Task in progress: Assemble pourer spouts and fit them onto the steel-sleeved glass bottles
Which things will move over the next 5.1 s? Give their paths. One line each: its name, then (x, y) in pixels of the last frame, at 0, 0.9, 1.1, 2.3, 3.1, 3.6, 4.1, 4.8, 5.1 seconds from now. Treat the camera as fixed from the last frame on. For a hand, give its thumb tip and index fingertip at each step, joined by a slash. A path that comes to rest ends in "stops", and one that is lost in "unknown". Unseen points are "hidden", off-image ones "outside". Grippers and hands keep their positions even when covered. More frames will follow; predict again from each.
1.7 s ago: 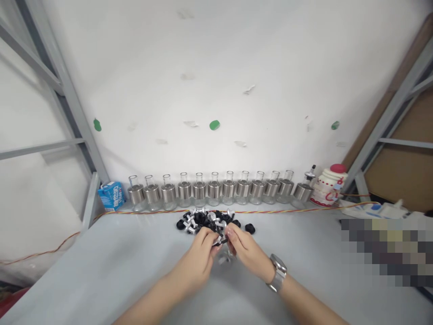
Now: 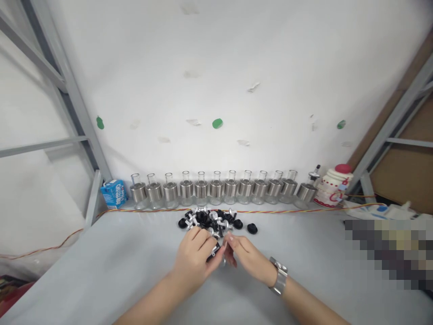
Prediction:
silver and black pourer spout: (216, 249) (214, 232) (215, 234) (214, 233) (205, 230) (201, 219) (196, 194) (205, 207) (205, 207)
steel-sleeved glass bottle: (289, 189) (289, 189) (289, 189) (289, 189) (290, 187) (299, 189) (227, 255) (231, 262) (233, 260)
left hand: (218, 246)/(218, 248) (212, 240)/(217, 224) (214, 242)/(219, 231) (210, 240)/(216, 225) (201, 217)/(216, 221) (202, 218)/(208, 213) (192, 191)/(203, 186) (204, 205)/(212, 201) (203, 205)/(213, 201)
right hand: (228, 234)/(230, 260) (228, 234)/(229, 259) (228, 234)/(229, 260) (280, 191)/(282, 186) (281, 190)/(294, 185) (284, 190)/(303, 186) (216, 259)/(218, 235) (218, 271)/(219, 248) (218, 267)/(219, 246)

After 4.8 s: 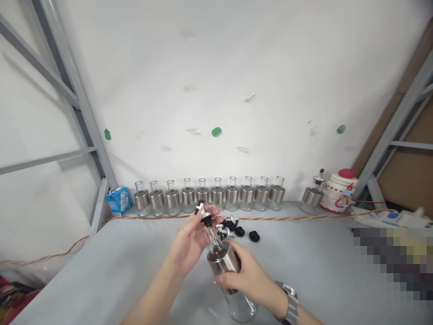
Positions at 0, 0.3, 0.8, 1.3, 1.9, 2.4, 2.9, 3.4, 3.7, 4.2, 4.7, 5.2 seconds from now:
silver and black pourer spout: (204, 214) (205, 215) (208, 214) (211, 214) (210, 216) (210, 215) (212, 219) (213, 221) (214, 217) (211, 216) (206, 213) (203, 216)
steel-sleeved glass bottle: (226, 269) (228, 268) (231, 260) (233, 256) (232, 257) (233, 258) (233, 261) (234, 261) (234, 255) (233, 251) (232, 262) (227, 254)
left hand: (203, 213)/(211, 208) (203, 212)/(212, 208) (206, 215)/(212, 203) (208, 214)/(211, 200) (208, 214)/(210, 206) (209, 214)/(212, 207) (211, 218)/(214, 210) (211, 220)/(214, 211) (212, 216)/(216, 204) (219, 229)/(221, 217) (208, 214)/(213, 204) (209, 212)/(209, 209)
right hand: (217, 279)/(218, 256) (217, 276)/(219, 254) (220, 269)/(221, 247) (224, 263)/(225, 245) (224, 264)/(225, 249) (222, 264)/(223, 245) (221, 268)/(221, 246) (223, 269)/(223, 249) (224, 259)/(225, 243) (226, 259)/(226, 231) (228, 268)/(223, 260) (222, 266)/(221, 248)

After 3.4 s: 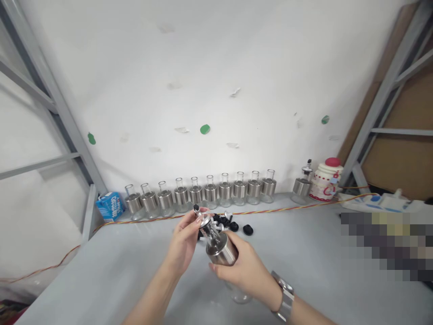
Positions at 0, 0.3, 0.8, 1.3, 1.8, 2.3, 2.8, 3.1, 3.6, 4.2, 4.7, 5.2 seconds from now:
silver and black pourer spout: (204, 219) (205, 215) (201, 214) (197, 212) (194, 215) (175, 211) (203, 222) (205, 225) (210, 231) (221, 222) (223, 235) (220, 235)
steel-sleeved glass bottle: (225, 257) (224, 251) (223, 248) (222, 258) (218, 251) (232, 231) (235, 225) (236, 223) (234, 221) stops
left hand: (202, 219)/(204, 210) (203, 215)/(207, 202) (210, 227)/(211, 215) (198, 214)/(204, 203) (200, 211)/(201, 207) (171, 203)/(182, 205) (199, 211)/(217, 221) (207, 217)/(211, 229) (221, 232)/(211, 242) (219, 235)/(224, 229) (217, 235)/(223, 242) (214, 229)/(218, 240)
right hand: (216, 266)/(216, 247) (217, 256)/(217, 240) (218, 256)/(218, 228) (220, 265)/(216, 258) (215, 263)/(214, 245) (227, 237)/(231, 221) (231, 233)/(236, 218) (232, 224)/(242, 203) (221, 254)/(218, 230) (233, 226)/(228, 218) (231, 230)/(228, 229) (231, 227)/(227, 233)

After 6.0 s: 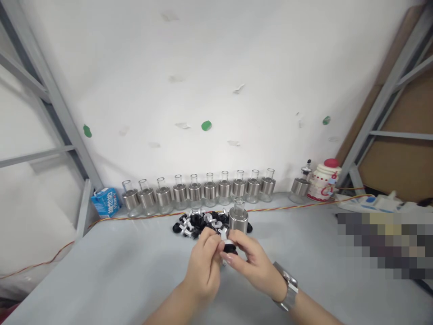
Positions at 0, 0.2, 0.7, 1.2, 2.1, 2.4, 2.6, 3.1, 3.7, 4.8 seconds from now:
silver and black pourer spout: (227, 243) (227, 243) (229, 249) (225, 250) (227, 244) (228, 245) (228, 244) (223, 240) (226, 237) (224, 226)
left hand: (218, 247)/(222, 258) (218, 248)/(221, 260) (221, 246)/(225, 255) (217, 242)/(222, 252) (218, 250)/(223, 251) (222, 241)/(223, 254) (223, 239)/(223, 252) (215, 237)/(220, 247) (218, 243)/(225, 242) (225, 240)/(222, 220)
right hand: (223, 253)/(230, 255) (222, 255)/(231, 260) (231, 242)/(234, 257) (226, 242)/(231, 258) (237, 243)/(229, 247) (232, 238)/(231, 249) (231, 237)/(231, 248) (232, 239)/(226, 242) (238, 244)/(231, 242) (231, 231)/(231, 240)

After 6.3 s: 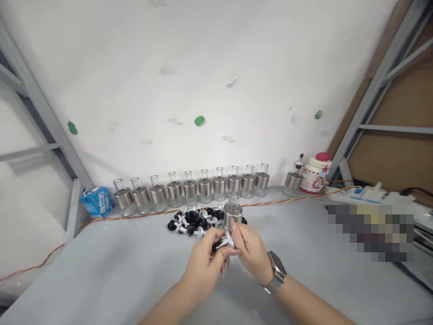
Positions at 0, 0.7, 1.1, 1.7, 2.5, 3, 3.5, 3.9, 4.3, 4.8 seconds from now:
silver and black pourer spout: (226, 241) (224, 240) (225, 234) (222, 247) (216, 230) (217, 230) (218, 228) (212, 225) (215, 227) (213, 220)
left hand: (231, 246)/(230, 243) (228, 237)/(227, 242) (221, 231)/(222, 245) (222, 238)/(214, 256) (210, 219)/(215, 244) (214, 219)/(217, 243) (216, 226)/(216, 245) (210, 218)/(214, 241) (210, 218)/(215, 242) (209, 219)/(213, 232)
right hand: (231, 225)/(234, 243) (229, 222)/(234, 243) (229, 218)/(231, 237) (228, 236)/(231, 250) (218, 234)/(225, 240) (219, 235)/(226, 243) (221, 234)/(225, 243) (219, 232)/(224, 241) (219, 232)/(225, 239) (222, 228)/(225, 235)

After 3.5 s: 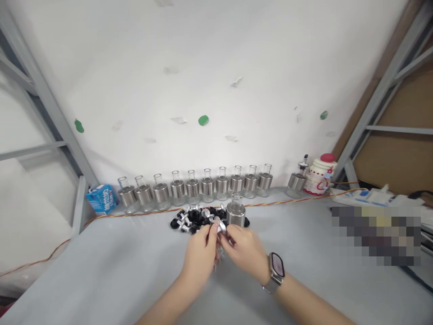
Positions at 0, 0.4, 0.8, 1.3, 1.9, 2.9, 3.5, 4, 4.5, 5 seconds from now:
silver and black pourer spout: (221, 227) (215, 224) (218, 226) (216, 219) (223, 223) (224, 223) (218, 218) (223, 225) (217, 218) (218, 219)
left hand: (219, 225)/(219, 244) (213, 217)/(217, 240) (213, 217)/(218, 241) (212, 218)/(216, 231) (212, 232)/(220, 221) (218, 222)/(229, 238) (215, 219)/(214, 228) (222, 227)/(217, 235) (216, 226)/(213, 227) (218, 222)/(213, 230)
right hand: (223, 234)/(227, 243) (222, 232)/(226, 240) (222, 231)/(227, 238) (225, 228)/(228, 235) (230, 229)/(228, 215) (231, 220)/(226, 208) (228, 225)/(228, 215) (230, 228)/(233, 237) (228, 224)/(226, 216) (227, 227)/(228, 224)

